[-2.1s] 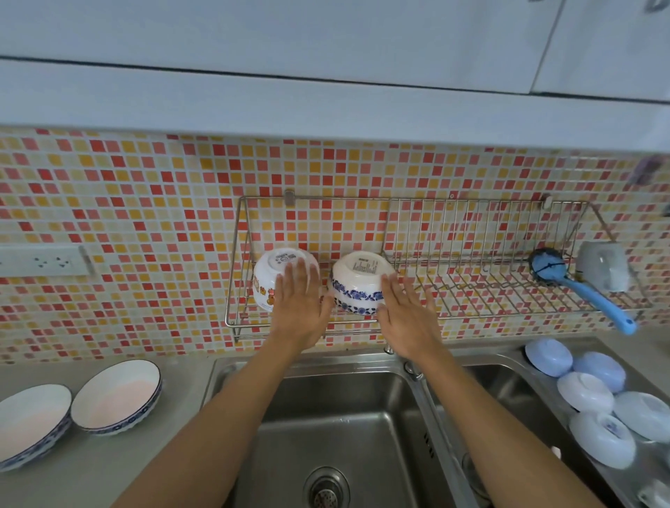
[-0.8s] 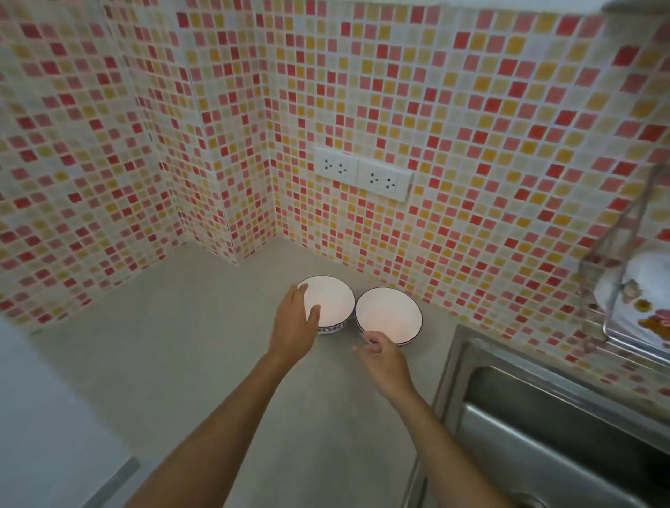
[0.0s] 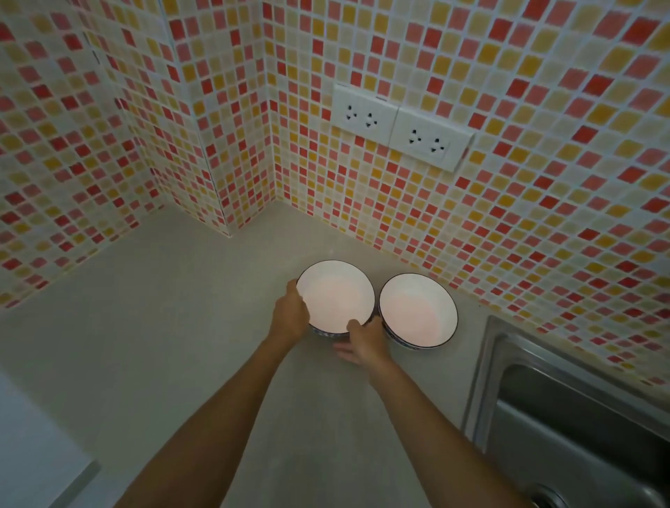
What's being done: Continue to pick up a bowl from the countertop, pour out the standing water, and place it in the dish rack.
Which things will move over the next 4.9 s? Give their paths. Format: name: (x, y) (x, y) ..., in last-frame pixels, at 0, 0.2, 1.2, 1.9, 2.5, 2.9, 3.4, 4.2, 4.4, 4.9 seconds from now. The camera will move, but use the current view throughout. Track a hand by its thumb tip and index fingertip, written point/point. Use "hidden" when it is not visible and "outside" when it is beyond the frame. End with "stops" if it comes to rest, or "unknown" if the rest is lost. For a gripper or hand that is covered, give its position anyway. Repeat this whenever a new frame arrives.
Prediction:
white bowl with blue floral band: (335, 300) (339, 312) outside outside outside outside outside outside outside outside
left hand: (297, 300)/(296, 283) (294, 310)/(298, 291) outside outside outside outside outside outside outside outside
right hand: (349, 325)/(358, 317) (360, 322)/(372, 317) outside outside outside outside outside outside outside outside

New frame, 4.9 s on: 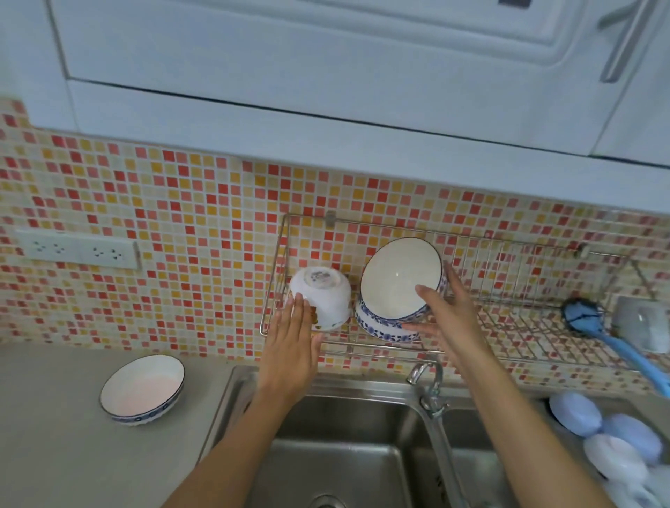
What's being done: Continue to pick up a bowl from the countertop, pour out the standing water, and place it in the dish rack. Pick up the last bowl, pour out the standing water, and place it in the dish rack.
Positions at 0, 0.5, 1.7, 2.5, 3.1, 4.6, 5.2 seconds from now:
white bowl with blue floral band: (403, 280) (356, 259) (314, 288) stops
white bowl with dark blue patterned rim: (142, 389) (142, 389) (142, 389) (142, 389) (142, 389) (167, 409) outside
left hand: (319, 332)/(303, 304) (320, 331)/(300, 299) (319, 332)/(294, 305) (315, 320)/(302, 289) (250, 361)/(229, 323) (130, 415)/(135, 395) outside/(281, 500)
right hand: (415, 290)/(442, 262) (351, 279)/(360, 231) (325, 321)/(306, 283) (339, 320)/(344, 284) (322, 310)/(332, 287) (188, 431)/(210, 402) outside

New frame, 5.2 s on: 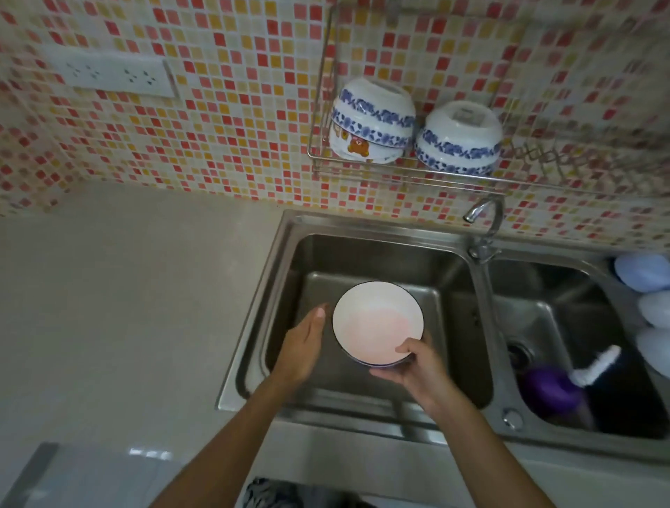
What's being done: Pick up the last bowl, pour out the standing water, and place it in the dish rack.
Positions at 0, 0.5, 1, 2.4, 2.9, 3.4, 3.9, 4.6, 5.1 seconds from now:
white bowl with dark blue patterned rim: (378, 324) (419, 356) (416, 344) (449, 281) (518, 141) (564, 79) (511, 82) (466, 120) (464, 122)
left hand: (323, 312)/(332, 304) (329, 375)/(311, 349) (332, 378)/(310, 348) (362, 243)/(346, 201) (420, 158)/(411, 110) (408, 164)/(394, 128) (415, 159)/(401, 117) stops
right hand: (394, 351)/(395, 326) (428, 380)/(439, 355) (412, 374)/(439, 342) (464, 313)/(458, 285) (548, 164)/(530, 158) (543, 112)/(599, 76) (485, 132)/(539, 64) (458, 161)/(479, 91) (460, 162)/(470, 96)

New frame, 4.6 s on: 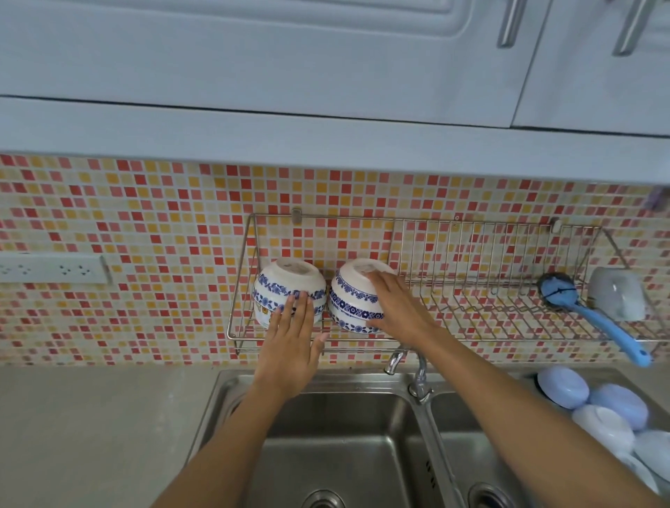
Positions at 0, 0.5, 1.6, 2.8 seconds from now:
left hand: (323, 333)/(307, 298) (322, 334)/(306, 297) (284, 309)/(282, 280) (306, 308)/(294, 274)
right hand: (365, 323)/(368, 269) (367, 325)/(362, 274) (301, 312)/(303, 277) (350, 308)/(371, 273)

